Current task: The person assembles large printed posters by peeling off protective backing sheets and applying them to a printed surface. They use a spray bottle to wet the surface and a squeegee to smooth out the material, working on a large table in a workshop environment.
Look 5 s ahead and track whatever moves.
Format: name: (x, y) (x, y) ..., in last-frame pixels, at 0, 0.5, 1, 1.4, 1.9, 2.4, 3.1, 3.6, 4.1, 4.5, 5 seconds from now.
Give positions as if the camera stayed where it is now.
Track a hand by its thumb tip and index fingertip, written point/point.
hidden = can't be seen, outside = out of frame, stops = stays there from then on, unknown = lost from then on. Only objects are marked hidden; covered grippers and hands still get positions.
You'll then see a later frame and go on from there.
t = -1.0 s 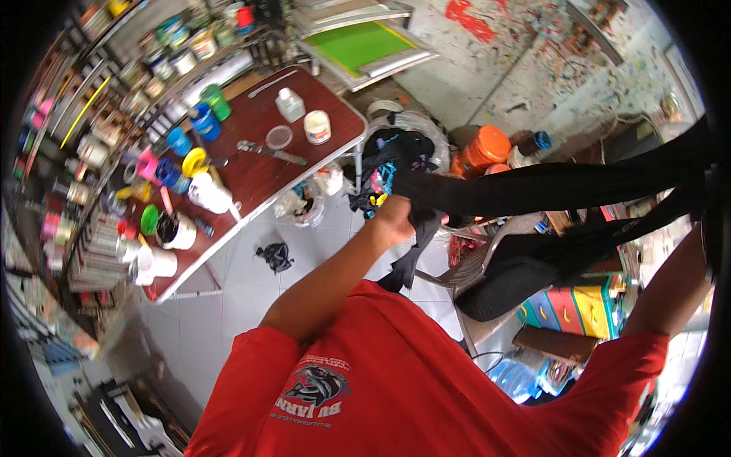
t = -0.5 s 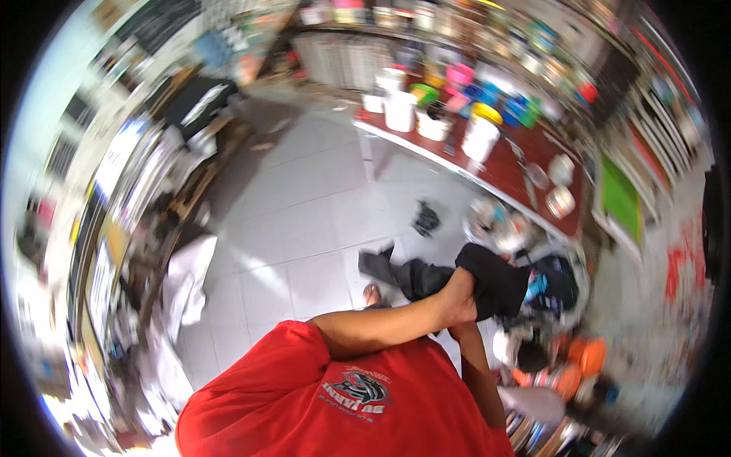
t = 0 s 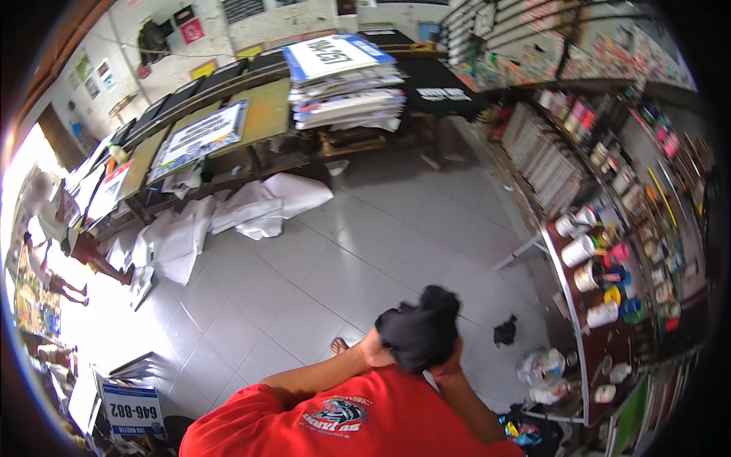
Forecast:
black cloth: (418, 329) (274, 240) (255, 135) (217, 124) (224, 79) (277, 72) (268, 70) stops
small card squeegee: hidden hidden hidden hidden hidden hidden (141, 164) (141, 164) (143, 171) (150, 137) (236, 95)
left hand: (401, 314)/(422, 319) (283, 241)/(290, 236) (252, 179)/(239, 159) (213, 139)/(232, 136) (219, 112)/(209, 104) (180, 211)/(176, 216) (148, 179)/(145, 179) (145, 174)/(142, 178) (147, 181)/(142, 184) (158, 153)/(156, 153) (181, 162)/(178, 157)
right hand: (457, 330)/(433, 308) (325, 237)/(307, 249) (272, 142)/(262, 154) (227, 144)/(223, 126) (240, 100)/(241, 83) (285, 86)/(295, 73) (289, 75)/(296, 76) (232, 129)/(239, 125) (197, 162)/(205, 157) (174, 153)/(179, 149) (243, 97)/(245, 95)

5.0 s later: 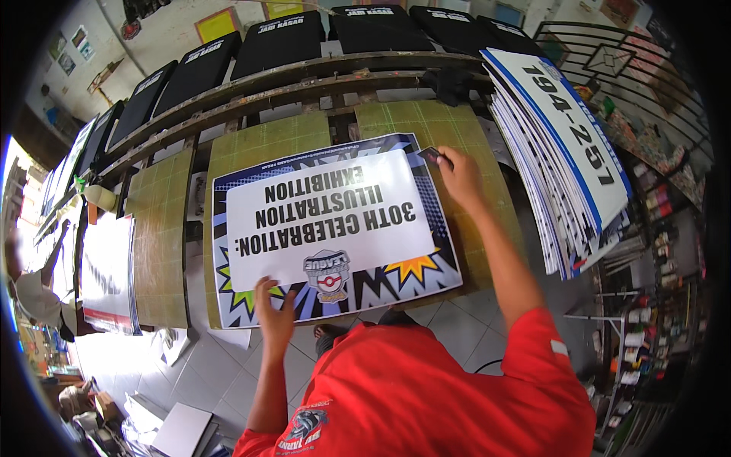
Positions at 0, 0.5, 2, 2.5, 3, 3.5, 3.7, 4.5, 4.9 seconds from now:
small card squeegee: (433, 157) (412, 136) (460, 240) (456, 260) (461, 248) (470, 262) (464, 272) (450, 235) (436, 191)
left hand: (290, 295)/(275, 284) (268, 333)/(251, 329) (215, 314)/(203, 316) (218, 308)/(212, 313) (221, 307)/(214, 314) stops
right hand: (440, 160)/(439, 152) (417, 134)/(413, 133) (462, 244)/(461, 244) (455, 269)/(457, 269) (462, 252)/(466, 253) (470, 266)/(477, 271) (462, 278)/(468, 280) (449, 243)/(454, 243) (434, 199)/(440, 199)

